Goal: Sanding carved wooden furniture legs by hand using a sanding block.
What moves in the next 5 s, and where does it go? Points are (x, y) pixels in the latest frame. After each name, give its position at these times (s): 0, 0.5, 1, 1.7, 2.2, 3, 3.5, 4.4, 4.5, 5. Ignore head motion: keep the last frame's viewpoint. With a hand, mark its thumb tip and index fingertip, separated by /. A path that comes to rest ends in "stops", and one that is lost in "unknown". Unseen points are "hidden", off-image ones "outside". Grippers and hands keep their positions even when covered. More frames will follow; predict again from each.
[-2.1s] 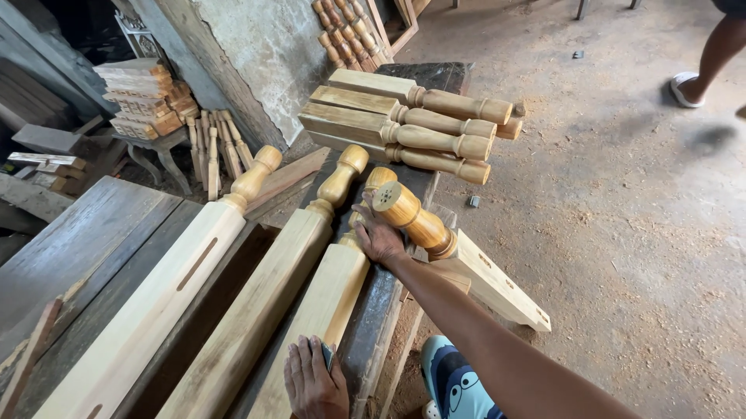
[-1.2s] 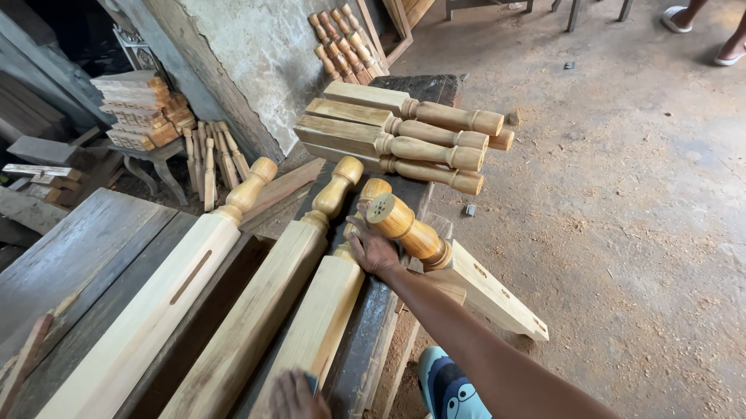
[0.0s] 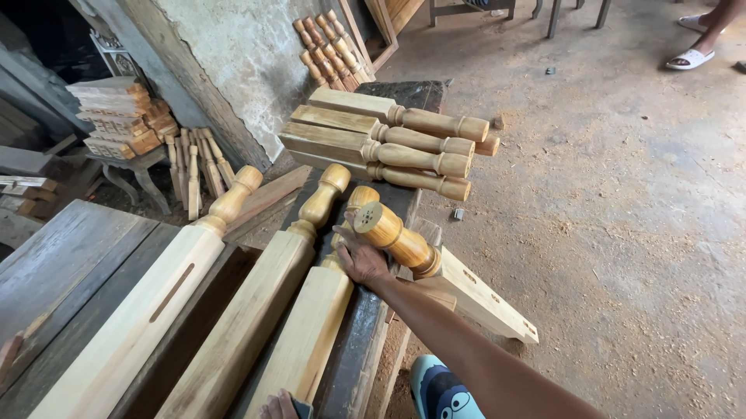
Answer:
small blue-green sanding block: (301, 407) (348, 293) (330, 349) (351, 278) (347, 288) (347, 273) (336, 311) (308, 383) (315, 352) (321, 364)
left hand: (293, 388)/(278, 382) (353, 298)/(330, 282) (333, 358)/(314, 331) (353, 287)/(339, 266) (348, 295)/(333, 275) (345, 275)/(332, 260) (336, 317)/(322, 297) (312, 386)/(292, 366) (320, 359)/(298, 337) (322, 366)/(304, 347)

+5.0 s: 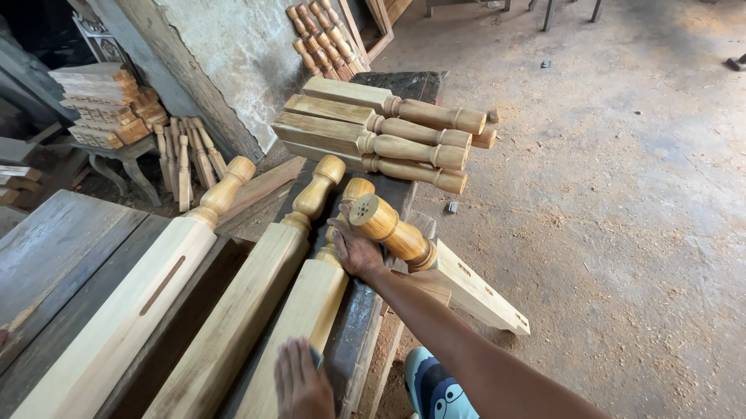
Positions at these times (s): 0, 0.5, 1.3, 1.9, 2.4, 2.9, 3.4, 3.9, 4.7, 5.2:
small blue-green sanding block: (315, 356) (304, 383) outside (335, 261) (285, 368) (314, 294) (292, 327) (300, 307) (308, 286) (314, 260)

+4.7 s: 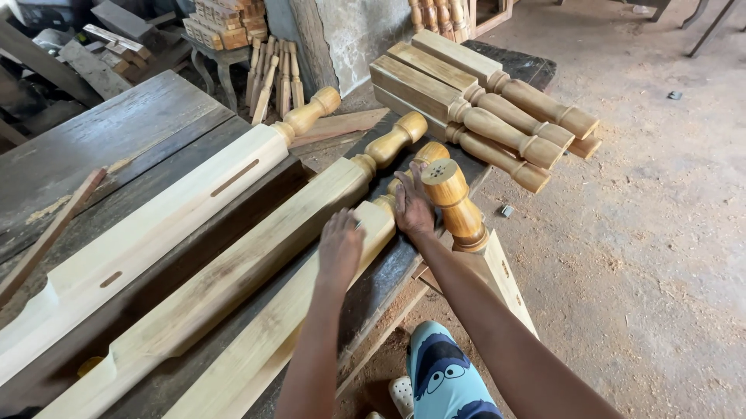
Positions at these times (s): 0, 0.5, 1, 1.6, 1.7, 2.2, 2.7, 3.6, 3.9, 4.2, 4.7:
small blue-green sanding block: (358, 226) (372, 204) (336, 266) (331, 280) (327, 288) (348, 250) (350, 250) (334, 243) (337, 271) (347, 252) (331, 258)
left hand: (361, 232)/(357, 228) (374, 211)/(362, 196) (339, 265)/(326, 246) (336, 283)/(326, 262) (330, 292)/(321, 270) (352, 255)/(339, 236) (352, 254)/(340, 238) (337, 247)/(325, 233) (339, 273)/(328, 255) (349, 253)/(338, 236) (335, 261)/(321, 245)

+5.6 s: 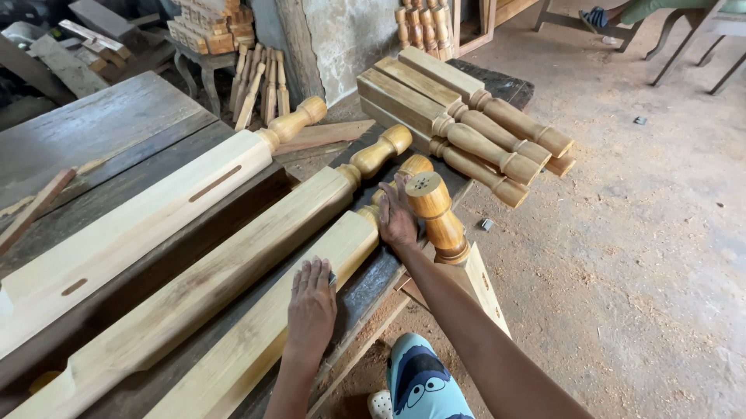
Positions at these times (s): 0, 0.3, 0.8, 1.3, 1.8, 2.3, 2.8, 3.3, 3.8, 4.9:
small blue-green sanding block: (331, 278) (331, 272) (304, 300) (347, 268) (294, 314) (355, 253) (316, 283) (295, 312) (343, 285) (311, 303)
left hand: (332, 280)/(322, 262) (333, 274)/(321, 256) (308, 306)/(297, 284) (350, 274)/(335, 252) (300, 317)/(283, 297) (354, 260)/(347, 238) (320, 287)/(303, 269) (294, 317)/(286, 295) (336, 291)/(324, 273) (311, 314)/(302, 290)

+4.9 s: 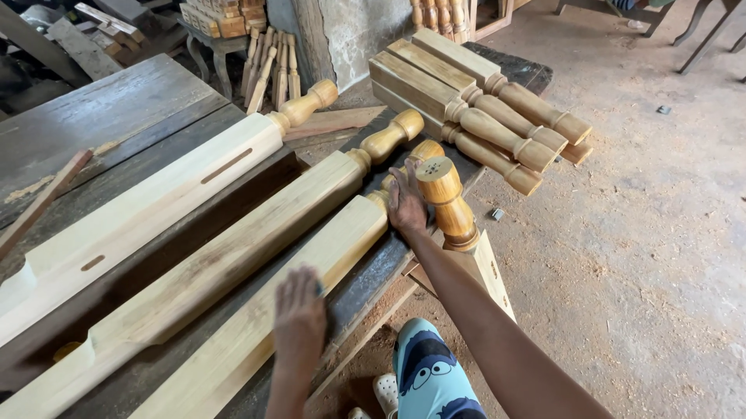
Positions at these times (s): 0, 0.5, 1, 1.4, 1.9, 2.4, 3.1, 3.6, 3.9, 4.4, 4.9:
small blue-green sanding block: (317, 286) (339, 268) (302, 311) (332, 291) (275, 311) (306, 289) (336, 262) (317, 280) (330, 268) (307, 274) (290, 311)
left hand: (317, 297)/(309, 273) (343, 277)/(325, 252) (304, 319)/(293, 291) (330, 297)/(314, 275) (283, 315)/(267, 294) (311, 294)/(297, 273) (331, 270)/(325, 249) (320, 288)/(307, 265) (334, 273)/(316, 254) (312, 277)/(295, 259) (297, 321)/(283, 294)

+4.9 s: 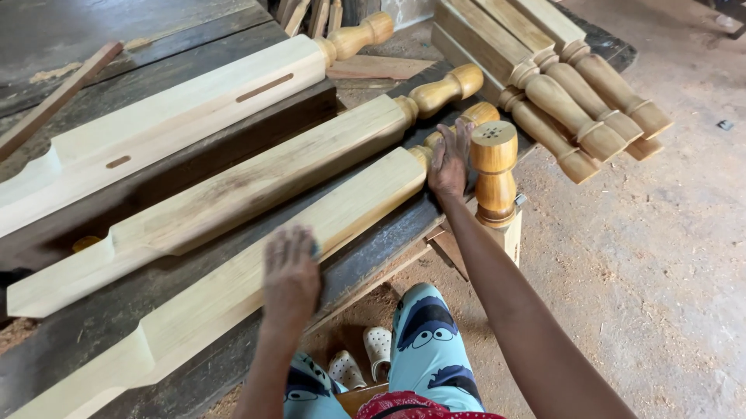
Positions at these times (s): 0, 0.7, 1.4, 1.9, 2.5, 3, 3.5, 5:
small blue-green sanding block: (312, 248) (348, 221) (363, 229) (316, 226) (343, 226) (203, 302) (403, 161) (339, 197)
left hand: (317, 259)/(309, 230) (350, 232)/(338, 202) (363, 235)/(350, 209) (322, 230)/(310, 206) (336, 232)/(331, 208) (211, 304)/(189, 283) (407, 165)/(391, 142) (340, 204)/(324, 181)
right hand: (439, 142)/(439, 126) (440, 141)/(441, 125) (440, 140)/(441, 124) (440, 139)/(440, 124) (434, 141)/(434, 125) (428, 143)/(427, 130) (431, 138)/(432, 123) (421, 135)/(421, 123)

